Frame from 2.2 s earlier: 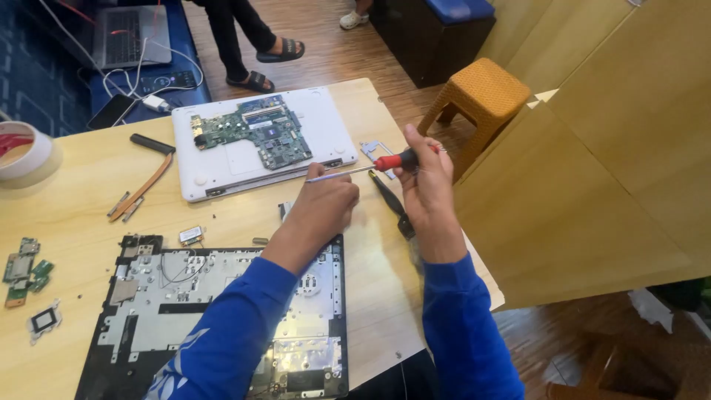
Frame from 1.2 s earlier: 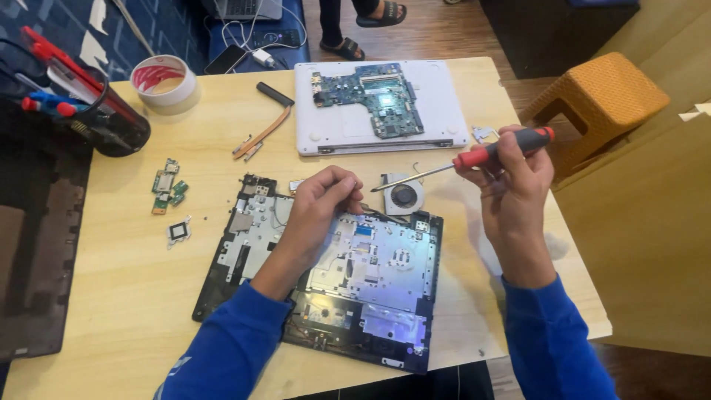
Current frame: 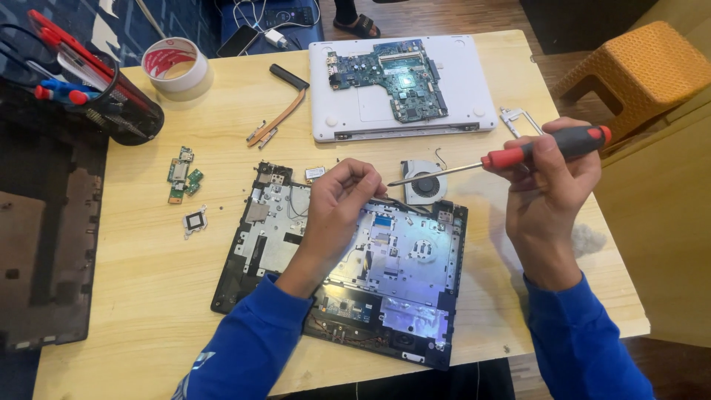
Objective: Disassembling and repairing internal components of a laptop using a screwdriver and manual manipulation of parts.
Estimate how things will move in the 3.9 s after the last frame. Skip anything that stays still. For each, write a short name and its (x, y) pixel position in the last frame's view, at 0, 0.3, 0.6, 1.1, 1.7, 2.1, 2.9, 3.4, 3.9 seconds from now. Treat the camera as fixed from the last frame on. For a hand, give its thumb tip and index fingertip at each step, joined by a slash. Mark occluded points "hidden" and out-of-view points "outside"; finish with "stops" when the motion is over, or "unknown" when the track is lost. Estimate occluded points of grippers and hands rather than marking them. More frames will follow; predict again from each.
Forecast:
red and black screwdriver: (502, 160) (504, 162) (501, 161) (504, 160) (502, 159) (548, 143) (544, 159) stops
left hand: (377, 178)/(381, 182) (377, 178)/(381, 183) (379, 178)/(382, 184) (379, 178)/(382, 185) (377, 178)/(377, 182) (388, 171)/(392, 176) (451, 141)/(452, 142) (451, 157)/(453, 152) (444, 157)/(448, 159)
right hand: (543, 137)/(551, 128) (547, 144)/(558, 132) (543, 145)/(556, 132) (547, 147)/(562, 135) (541, 139)/(555, 130) (581, 124)/(606, 122) (530, 140)/(564, 137) (525, 139)/(556, 137) (525, 140)/(555, 140)

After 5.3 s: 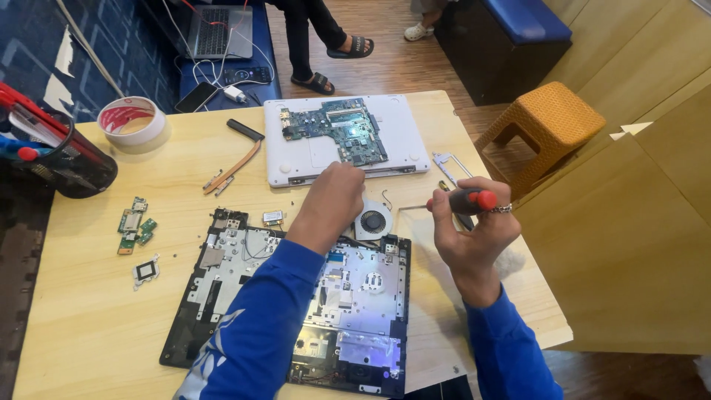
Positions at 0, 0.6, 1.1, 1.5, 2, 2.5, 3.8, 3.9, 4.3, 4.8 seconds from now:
left hand: (356, 187)/(354, 191) (351, 194)/(356, 191) (356, 187)/(353, 192) (352, 188)/(357, 199) (361, 196)/(362, 200) (359, 194)/(364, 200) (405, 288)/(393, 239) stops
right hand: (433, 188)/(456, 185) (430, 193)/(453, 189) (445, 187)/(468, 187) (481, 172)/(492, 170) (476, 173)/(490, 171) (475, 172)/(489, 170) (468, 176)/(477, 175) (468, 178)/(477, 173) (468, 180)/(476, 175) (442, 187)/(461, 182)

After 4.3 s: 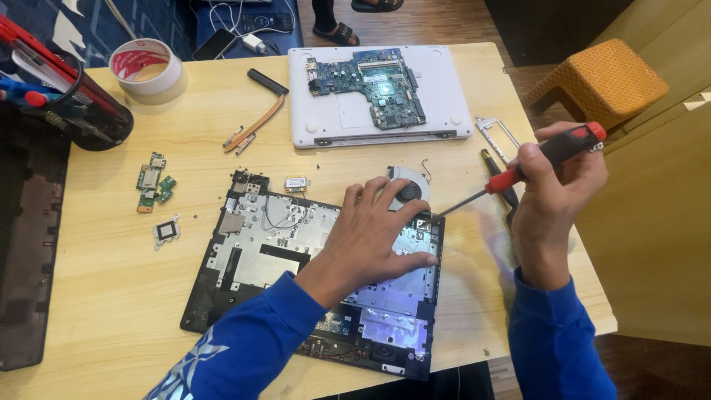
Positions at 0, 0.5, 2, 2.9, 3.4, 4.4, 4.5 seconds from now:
red and black screwdriver: (509, 179) (499, 180) (492, 186) (508, 191) (473, 180) (481, 182) (484, 187)
left hand: (436, 260)/(424, 209) (437, 259)/(423, 209) (523, 151)/(513, 192) (551, 152)/(555, 157) (524, 130)/(531, 130) (533, 139)/(529, 129) (538, 150)/(532, 135)
right hand: (527, 146)/(536, 140) (495, 152)/(518, 147) (440, 190)/(445, 156) (455, 157)/(472, 181) (466, 195)/(451, 183) (449, 206)/(455, 196) (440, 209)/(452, 189)

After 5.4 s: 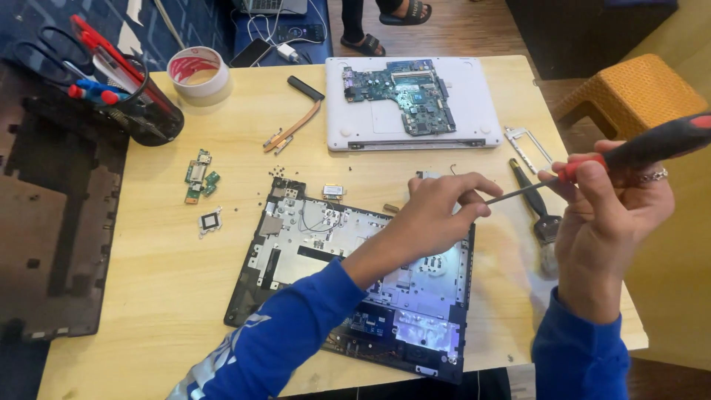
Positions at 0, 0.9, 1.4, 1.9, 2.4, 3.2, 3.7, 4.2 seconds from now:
red and black screwdriver: (583, 168) (570, 171) (548, 179) (560, 184) (574, 181) (560, 180) stops
left hand: (481, 206)/(501, 198) (299, 159)/(304, 162) (329, 159)/(339, 175) (400, 173)/(395, 181) (442, 179)/(437, 202) stops
right hand: (583, 158)/(599, 145) (565, 160)/(581, 154) (530, 169)/(551, 160) (554, 173)/(576, 164) (577, 172)/(593, 162) (561, 173)/(576, 163) (559, 178)/(579, 168) (565, 177)/(584, 167)

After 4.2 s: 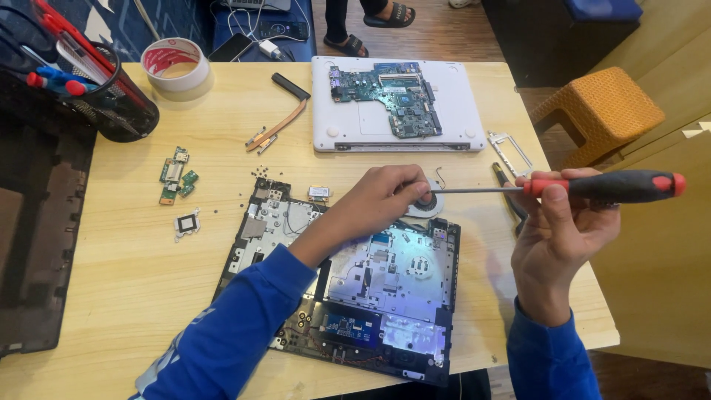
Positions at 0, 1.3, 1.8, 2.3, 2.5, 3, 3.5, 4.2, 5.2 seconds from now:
red and black screwdriver: (549, 189) (536, 191) (527, 192) (525, 192) (520, 193) (520, 174) (530, 193) (519, 197) (537, 183)
left hand: (426, 184)/(426, 203) (440, 253)/(442, 209) (438, 252)/(440, 217) (439, 252)/(440, 217) (439, 253)/(440, 217) (577, 177)/(590, 144) (568, 142)/(550, 202) (570, 162)/(569, 143) (602, 172)/(582, 166)
right hand: (550, 183)/(568, 174) (526, 180)/(539, 171) (513, 182)/(528, 173) (514, 184)/(528, 175) (507, 186)/(522, 175) (478, 181)/(499, 155) (478, 210)/(487, 198) (465, 210)/(481, 190) (488, 207)/(507, 215)

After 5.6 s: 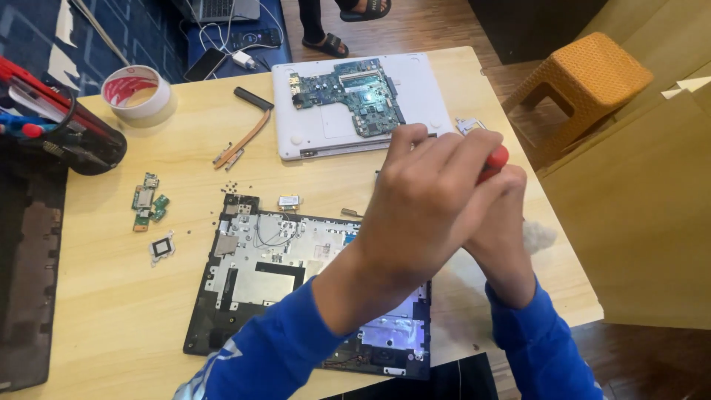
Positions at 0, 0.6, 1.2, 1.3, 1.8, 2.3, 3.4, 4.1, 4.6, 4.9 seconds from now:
red and black screwdriver: (489, 167) (474, 160) (446, 178) (465, 189) (437, 187) (462, 198) (452, 188) (480, 220) (475, 141) (455, 160)
left hand: (507, 170)/(496, 157) (507, 168)/(494, 137) (498, 188)/(503, 171) (493, 161)/(517, 159) (468, 147)/(465, 123) (483, 158)/(472, 129) (479, 149)/(472, 112) (509, 204)/(496, 177) (488, 155)/(516, 106) (467, 137)/(488, 127)
right hand: (449, 198)/(473, 197) (442, 188)/(472, 190) (439, 196)/(422, 173) (430, 184)/(430, 166) (401, 217)/(411, 193) (424, 228)/(441, 205) (427, 165)/(422, 169) (436, 171)/(430, 167) (434, 144)/(459, 150) (416, 155)/(435, 165)

